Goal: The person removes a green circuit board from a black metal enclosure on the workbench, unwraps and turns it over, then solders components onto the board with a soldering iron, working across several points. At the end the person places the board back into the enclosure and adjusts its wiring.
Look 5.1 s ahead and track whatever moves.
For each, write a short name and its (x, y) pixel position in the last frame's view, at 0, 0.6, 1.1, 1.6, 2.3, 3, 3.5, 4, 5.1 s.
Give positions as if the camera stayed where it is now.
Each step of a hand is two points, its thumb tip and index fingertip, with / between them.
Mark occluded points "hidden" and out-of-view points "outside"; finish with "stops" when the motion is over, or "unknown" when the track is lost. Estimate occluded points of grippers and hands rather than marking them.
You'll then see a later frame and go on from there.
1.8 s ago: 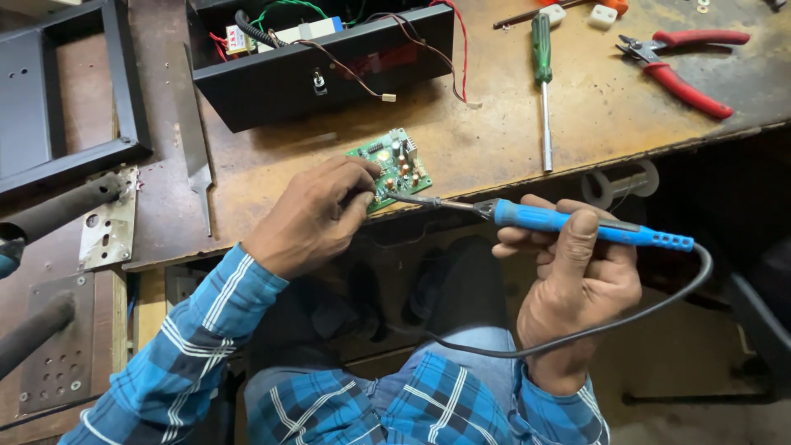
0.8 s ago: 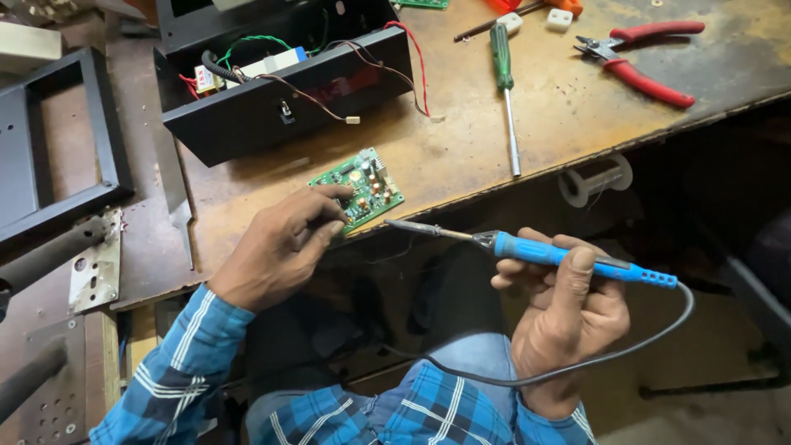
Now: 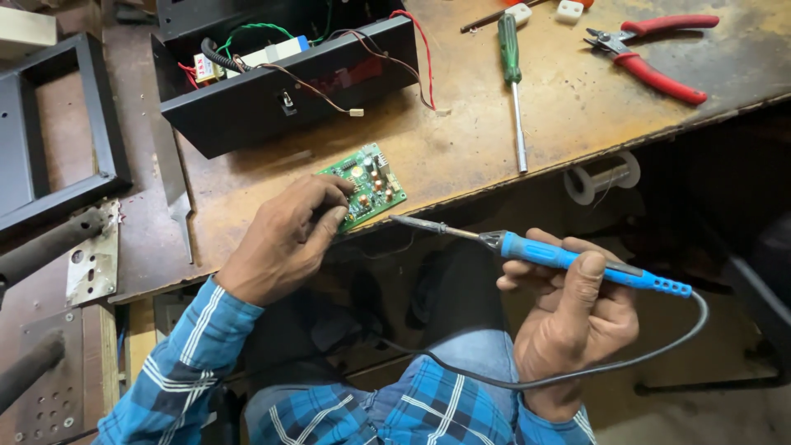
blue soldering iron: (541, 253) (540, 251) (543, 254) (544, 256) (518, 245) (516, 241) (518, 242) (516, 242) (527, 243)
left hand: (341, 214)/(338, 204) (362, 207)/(354, 199) (344, 199)/(341, 193) (361, 211)/(357, 197) (358, 209)/(353, 195) (359, 209)/(353, 195) (360, 208)/(353, 196) (360, 207)/(352, 196) (354, 205)/(351, 195)
right hand: (594, 253)/(565, 237) (592, 253)/(565, 235) (595, 256)/(571, 238) (598, 258)/(573, 240) (569, 247)/(552, 231) (565, 243)/(545, 227) (566, 243)/(546, 228) (565, 243)/(544, 228) (582, 244)/(552, 228)

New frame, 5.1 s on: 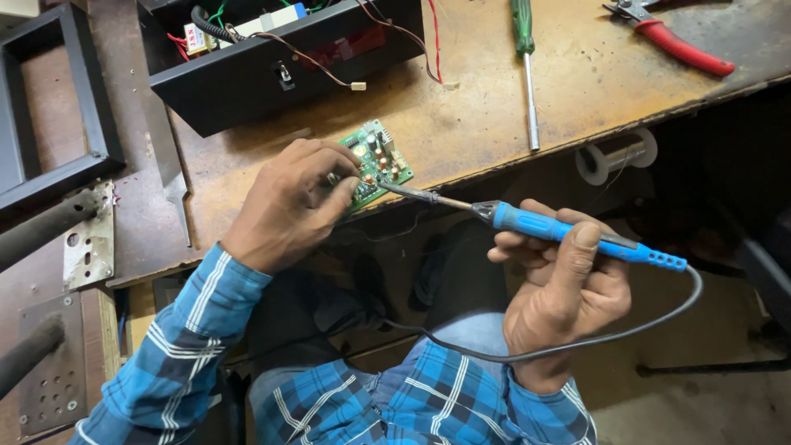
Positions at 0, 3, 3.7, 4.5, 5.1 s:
green circuit board: (370, 163) (344, 158) stops
left hand: (353, 185)/(349, 175) (308, 275)/(304, 264) (370, 12)/outside (288, 4)/outside (296, 49)/(292, 42)
right hand: (593, 226)/(560, 209) (295, 22)/outside outside outside outside

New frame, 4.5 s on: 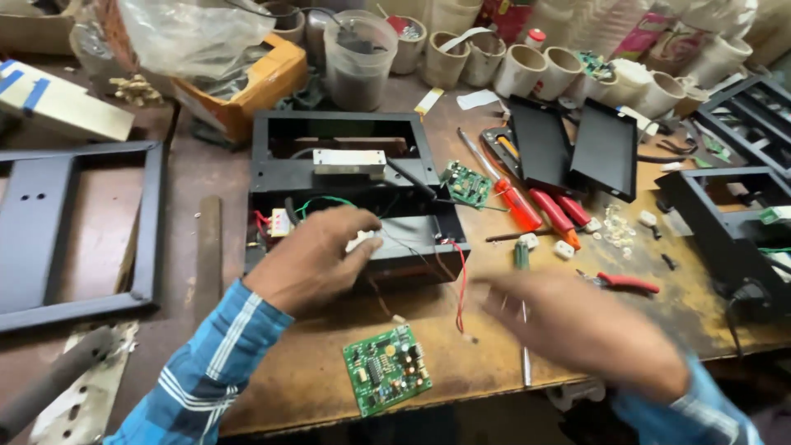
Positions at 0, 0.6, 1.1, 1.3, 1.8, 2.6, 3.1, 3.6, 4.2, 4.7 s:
green circuit board: (387, 370) (387, 370) (392, 392) (395, 399) (421, 246) (435, 223) (456, 187) (448, 173) (444, 185) (444, 185)
black cable with thin wire ends: (414, 180) (421, 189) (404, 196) (420, 185) (433, 187) (433, 171) (440, 154) (433, 158) (440, 128) (379, 173)
left hand: (374, 242)/(371, 226) (374, 284)/(369, 273) (391, 442)/(381, 353) (383, 439)/(376, 339) (412, 287)/(418, 212) (423, 263)/(429, 188) (449, 220)/(445, 174) (433, 209)/(430, 191) (458, 128)/(456, 104) (398, 179)/(400, 183)
right hand: (490, 286)/(490, 271) (454, 192)/(455, 189) (439, 218)/(435, 198) (454, 204)/(445, 191) (479, 213)/(466, 201) (503, 176)/(477, 173) (503, 145)/(480, 148) (493, 144)/(478, 140) (478, 100)/(464, 104) (455, 156)/(443, 138)

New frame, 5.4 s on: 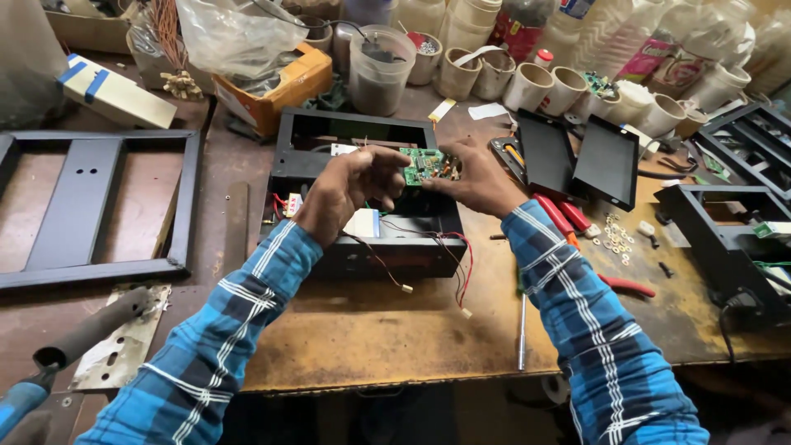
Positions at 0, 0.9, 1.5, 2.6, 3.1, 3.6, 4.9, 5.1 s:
black cable with thin wire ends: (374, 173) (400, 178) (399, 177) (405, 179) (413, 186) (407, 184) (407, 188) (415, 192)
left hand: (367, 157)/(403, 163) (396, 180)/(405, 182) (390, 176)/(395, 179) (396, 182)/(398, 184) (405, 185)/(407, 186) (396, 178)/(401, 185) (397, 180)/(399, 179) (403, 184)/(403, 182)
right hand: (426, 188)/(437, 149) (469, 149)/(466, 129) (417, 180)/(408, 168) (420, 177)/(416, 171) (454, 164)/(447, 175) (456, 173)/(449, 171) (424, 185)/(419, 183) (430, 183)/(427, 188)

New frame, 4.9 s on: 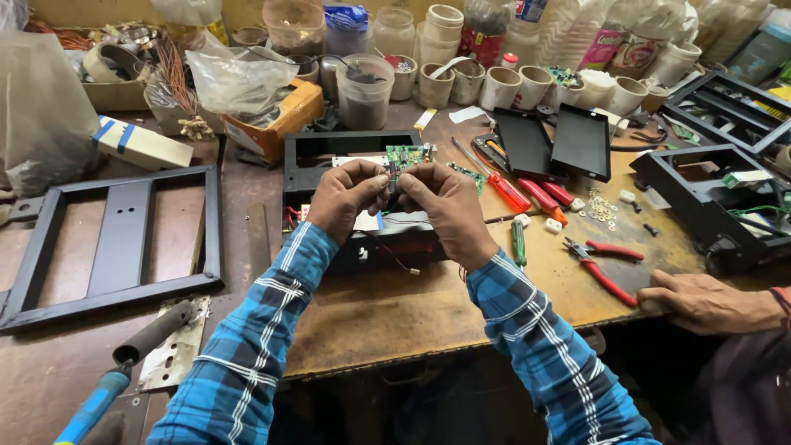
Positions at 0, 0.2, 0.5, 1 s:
left hand: (383, 178)/(385, 178) (388, 181)/(389, 180) (393, 186)/(391, 187) (396, 196)/(392, 197)
right hand: (406, 178)/(402, 177) (411, 176)/(410, 182) (436, 163)/(432, 178) (403, 179)/(407, 175)

